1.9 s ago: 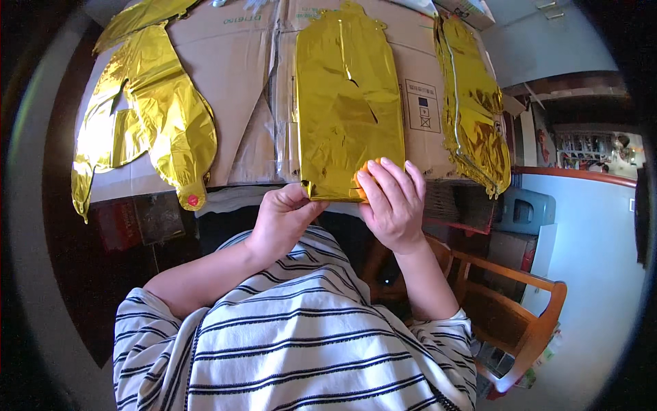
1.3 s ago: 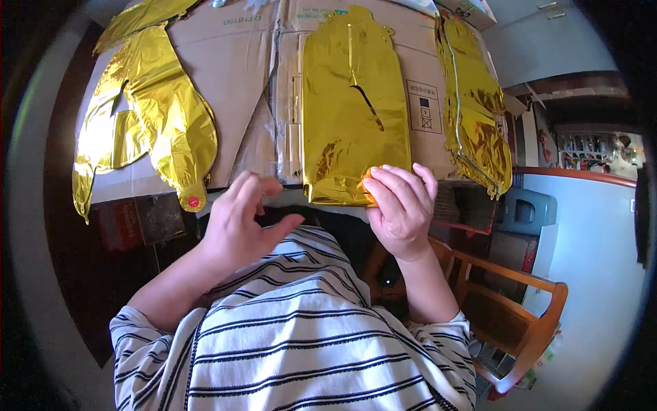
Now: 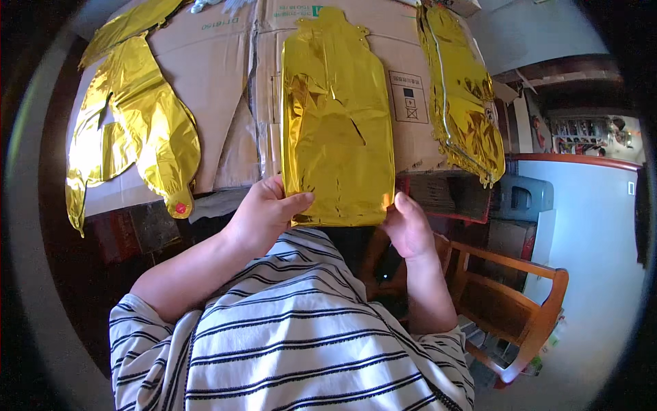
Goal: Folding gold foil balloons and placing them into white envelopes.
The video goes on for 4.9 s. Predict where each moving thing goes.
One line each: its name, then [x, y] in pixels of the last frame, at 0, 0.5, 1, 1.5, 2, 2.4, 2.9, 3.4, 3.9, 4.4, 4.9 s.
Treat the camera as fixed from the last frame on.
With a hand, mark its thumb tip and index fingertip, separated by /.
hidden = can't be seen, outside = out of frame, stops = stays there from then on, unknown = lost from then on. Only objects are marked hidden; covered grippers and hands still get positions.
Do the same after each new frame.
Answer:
left hand: [311, 193]/[320, 185] [311, 191]/[317, 182] [301, 189]/[309, 180] [309, 199]/[316, 197] [313, 202]/[322, 190] [313, 199]/[318, 191] [312, 196]/[320, 188] [314, 199]/[323, 191] [315, 199]/[324, 190] [293, 192]/[301, 167] [311, 181]/[322, 141]
right hand: [397, 195]/[378, 187] [376, 196]/[368, 175] [381, 201]/[376, 177] [377, 189]/[372, 174] [376, 185]/[368, 175] [371, 189]/[363, 181] [376, 185]/[369, 175] [371, 186]/[364, 180] [371, 186]/[364, 180] [372, 178]/[366, 173] [399, 181]/[407, 183]

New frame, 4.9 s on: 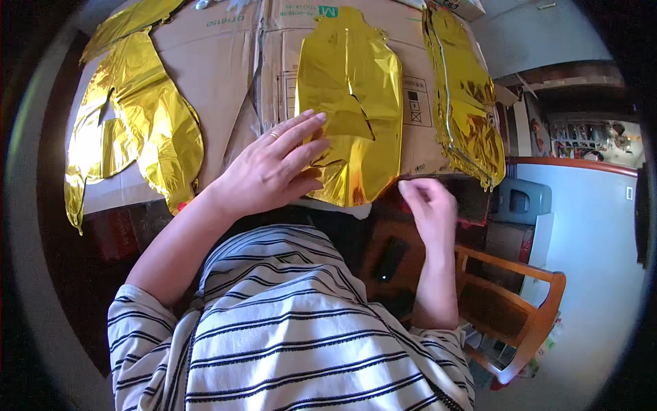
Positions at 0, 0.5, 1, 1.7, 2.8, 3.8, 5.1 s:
folded gold foil balloon: [350, 120] [350, 118] [350, 123] [343, 97] [342, 95] [343, 102] [343, 101]
left hand: [315, 182]/[327, 142] [313, 180]/[319, 147] [314, 180]/[319, 146] [276, 123]/[272, 91] [307, 138]/[300, 84] [319, 124]/[311, 75] [311, 88]/[296, 39]
right hand: [401, 183]/[409, 185] [417, 164]/[421, 165] [365, 193]/[360, 185] [372, 133]/[366, 129] [383, 91]/[386, 92] [381, 96]/[392, 63] [364, 73]/[374, 44]

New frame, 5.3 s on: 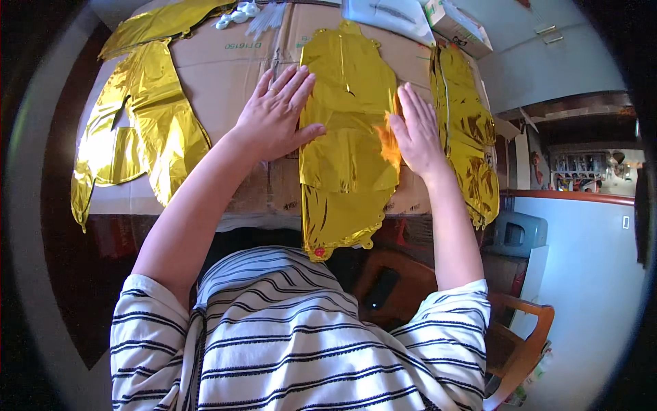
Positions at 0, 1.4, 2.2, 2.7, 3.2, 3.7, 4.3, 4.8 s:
left hand: [319, 126]/[310, 73] [324, 126]/[326, 80] [324, 129]/[318, 81] [323, 130]/[323, 80] [323, 150]/[325, 99] [320, 154]/[318, 100] [321, 185]/[317, 128] [321, 186]/[316, 130]
right hand: [390, 115]/[402, 85] [382, 119]/[394, 82] [342, 231]/[334, 224] [344, 223]/[336, 218] [342, 228]/[334, 226] [384, 225]/[385, 229] [379, 151]/[382, 149] [387, 154]/[384, 152]

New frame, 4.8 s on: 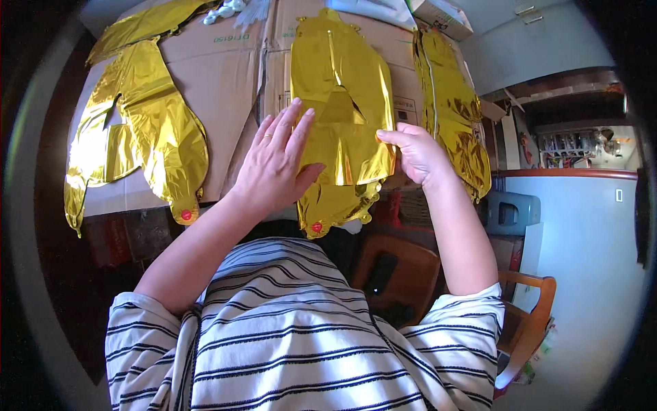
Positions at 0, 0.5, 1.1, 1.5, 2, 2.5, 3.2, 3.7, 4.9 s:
left hand: [316, 167]/[308, 111] [317, 165]/[308, 112] [314, 159]/[305, 106] [314, 160]/[308, 110] [306, 154]/[301, 107] [307, 130]/[304, 87] [302, 137]/[310, 93] [299, 152]/[308, 93] [301, 143]/[304, 82]
right hand: [378, 132]/[374, 132] [381, 134]/[376, 137] [380, 105]/[382, 112] [386, 105]/[391, 103] [373, 121]/[380, 95] [379, 112]/[385, 86] [358, 140]/[366, 101] [354, 143]/[363, 102] [342, 205]/[335, 205]

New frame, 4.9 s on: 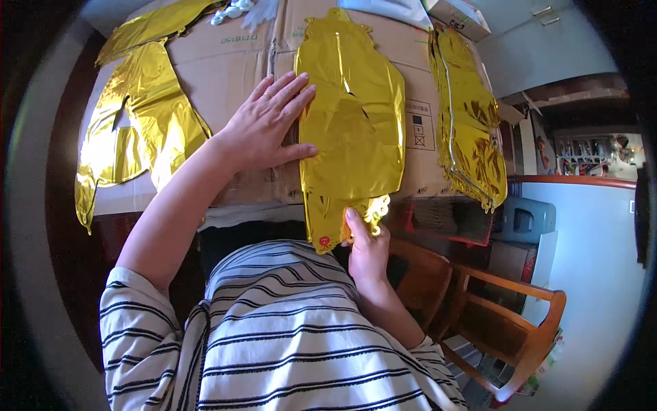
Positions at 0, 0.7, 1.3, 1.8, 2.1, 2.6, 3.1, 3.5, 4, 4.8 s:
folded gold foil balloon: [351, 132] [360, 130] [359, 130] [360, 130] [360, 131] [362, 128] [361, 129] [359, 129] [361, 135] [359, 162]
left hand: [310, 147]/[313, 84] [334, 141]/[335, 76] [334, 144]/[330, 83] [338, 144]/[332, 85] [340, 145]/[331, 84] unknown
right hand: [351, 211]/[344, 211] [357, 207]/[351, 200] [358, 209]/[350, 207] [366, 213]/[349, 210] [445, 164]/[440, 164] [386, 97]/[393, 97] [392, 98]/[397, 101] [404, 120]/[418, 123] [374, 204]/[362, 196] [371, 241]/[365, 226]

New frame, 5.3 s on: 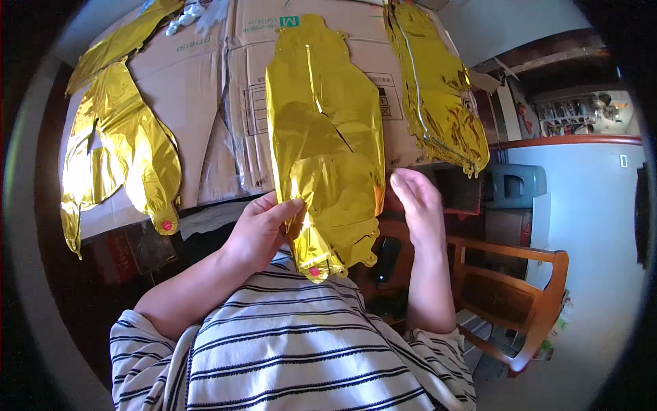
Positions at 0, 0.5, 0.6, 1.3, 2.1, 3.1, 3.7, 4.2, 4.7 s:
left hand: [296, 201]/[305, 196] [293, 205]/[305, 198] [292, 205]/[305, 199] [293, 211]/[302, 205] [311, 216]/[321, 207] [310, 221]/[320, 212] [306, 215]/[317, 208] [308, 214]/[318, 204] [309, 201]/[317, 197]
right hand: [394, 174]/[394, 171] [369, 167]/[358, 170] [366, 165]/[353, 168] [359, 196]/[351, 193] [391, 169]/[367, 167] [371, 133]/[365, 139] [361, 125]/[354, 126] [350, 125]/[346, 125] [348, 116]/[347, 107]

